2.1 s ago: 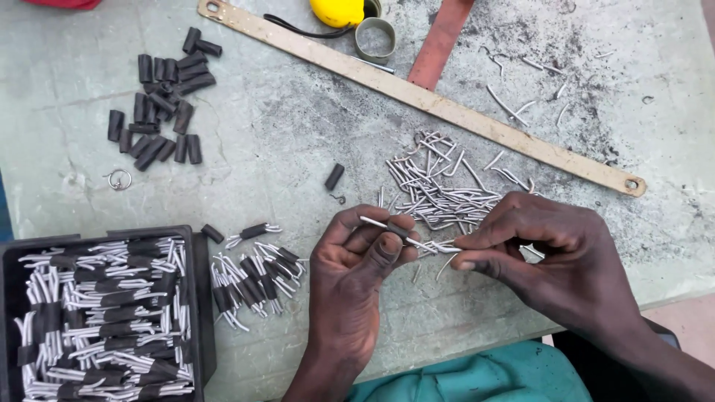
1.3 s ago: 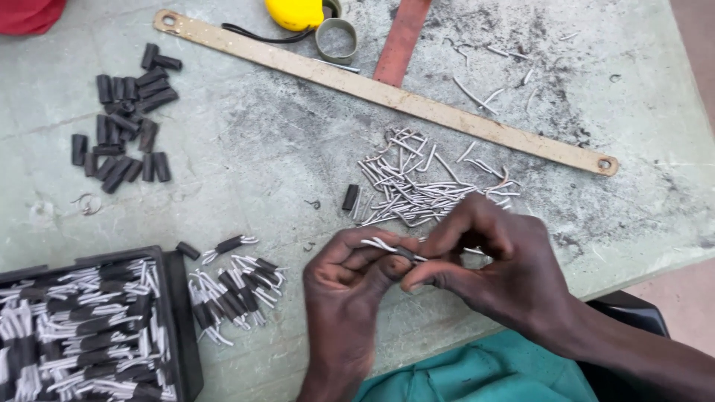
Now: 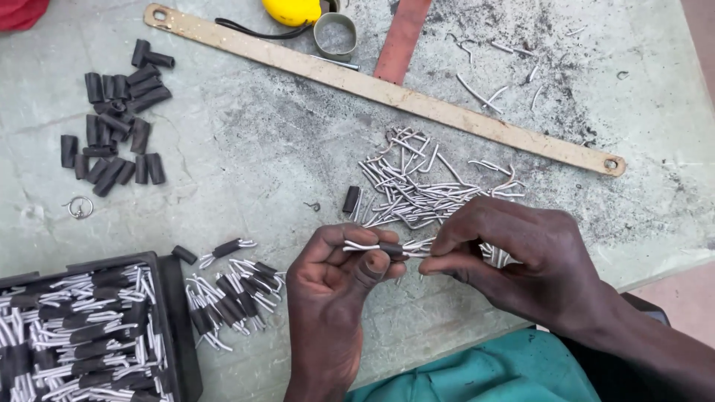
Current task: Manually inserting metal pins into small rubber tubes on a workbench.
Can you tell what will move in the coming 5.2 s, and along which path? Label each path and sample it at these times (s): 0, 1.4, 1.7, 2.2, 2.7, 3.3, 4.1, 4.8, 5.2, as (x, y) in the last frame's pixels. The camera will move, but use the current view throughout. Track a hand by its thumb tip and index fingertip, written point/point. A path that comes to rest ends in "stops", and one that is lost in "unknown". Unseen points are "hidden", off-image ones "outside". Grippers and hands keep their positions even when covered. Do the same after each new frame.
black rubber tube with metal pins: (391, 250) (330, 234) (339, 233) (356, 245) (386, 254) (398, 266) (349, 243) (275, 299) (275, 299)
thin metal pin: hidden hidden (387, 219) (385, 244) (400, 255) hidden hidden hidden hidden
left hand: (385, 253)/(375, 243) (312, 234)/(317, 223) (322, 237)/(324, 227) (339, 242)/(341, 238) (370, 251)/(366, 246) (383, 269)/(385, 254) outside/(418, 341) outside (340, 326)/(324, 295)
right hand: (422, 274)/(438, 257) (393, 231)/(381, 216) (410, 216)/(405, 210) (413, 250)/(403, 236) (397, 278)/(408, 266) (411, 304)/(420, 255) (356, 264)/(347, 244) (249, 181)/(239, 179) (180, 106)/(165, 110)

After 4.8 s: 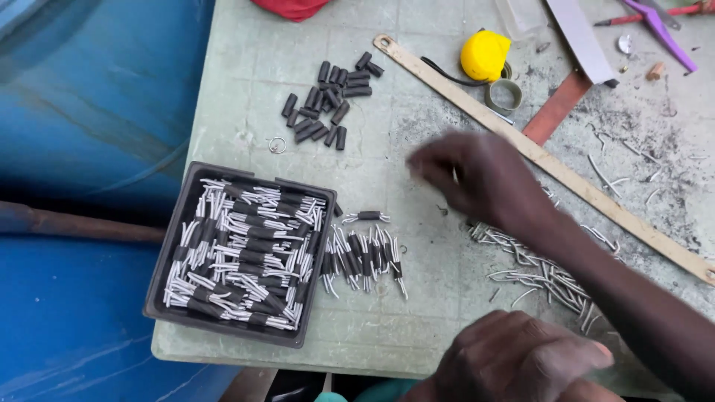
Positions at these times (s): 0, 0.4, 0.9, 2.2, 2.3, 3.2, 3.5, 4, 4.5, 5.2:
black rubber tube: (357, 92) (360, 98) (451, 249) (473, 264) (473, 263) (470, 260) (478, 265) (499, 280) (473, 269) (464, 266)
left hand: (622, 390)/(599, 353) (505, 280)/(487, 258) (461, 247)/(468, 244) (483, 268)/(471, 257) (482, 265)/(471, 256) (473, 254)/(473, 237) (480, 256)/(480, 240) (499, 269)/(497, 250) (478, 257)/(476, 239) (466, 253)/(466, 237)
right hand: (417, 168)/(407, 165) (379, 102)/(368, 101) (567, 229)/(562, 207) (528, 282)/(532, 285) (523, 287)/(528, 283) (544, 293)/(565, 292) (529, 293)/(550, 292) (501, 303)/(531, 301) (559, 229)/(559, 225) (562, 237)/(571, 232)

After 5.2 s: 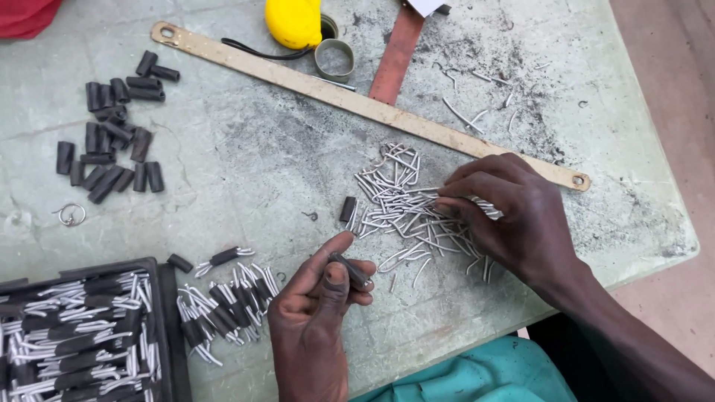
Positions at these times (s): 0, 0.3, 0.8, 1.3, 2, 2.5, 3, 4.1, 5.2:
black rubber tube: (351, 270) (350, 267) (349, 272) (357, 285) (365, 281) (361, 282) (373, 279) (408, 261) (400, 269)
bent metal pin: hidden (417, 232) (383, 292) (383, 294) hidden hidden hidden hidden hidden
left hand: (339, 265)/(347, 235) (335, 263)/(347, 232) (341, 268)/(345, 234) (346, 285)/(353, 246) (356, 282)/(355, 253) (358, 278)/(364, 265) (361, 280)/(370, 257) (412, 288)/(401, 251) (388, 286)/(391, 283)
right hand: (437, 203)/(443, 194) (432, 246)/(427, 232) (397, 301)/(398, 301) (382, 310)/(401, 303) (374, 310)/(395, 304) (390, 292)/(395, 296) (387, 302)/(420, 289) (418, 236)/(397, 236) (420, 255)/(429, 255)

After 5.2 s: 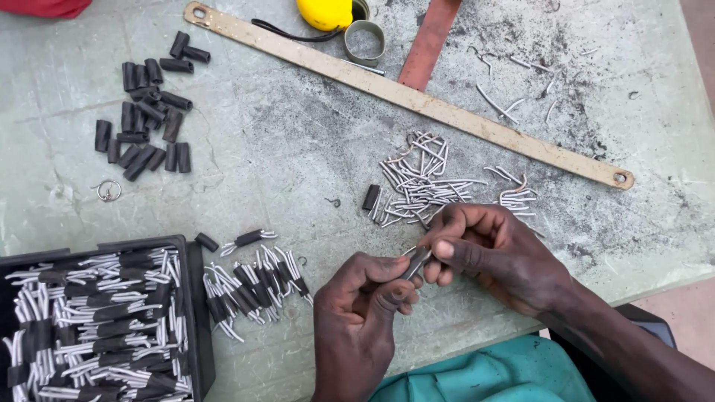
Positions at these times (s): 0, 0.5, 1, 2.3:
black rubber tube: (417, 262) (425, 266) (417, 279) (352, 258)
left hand: (404, 279)/(407, 276) (409, 283)/(412, 283) (423, 299)/(410, 274) outside/(500, 374)
right hand: (439, 250)/(448, 250) (432, 245)/(449, 256) (435, 286)/(423, 268) (360, 273)/(361, 264)

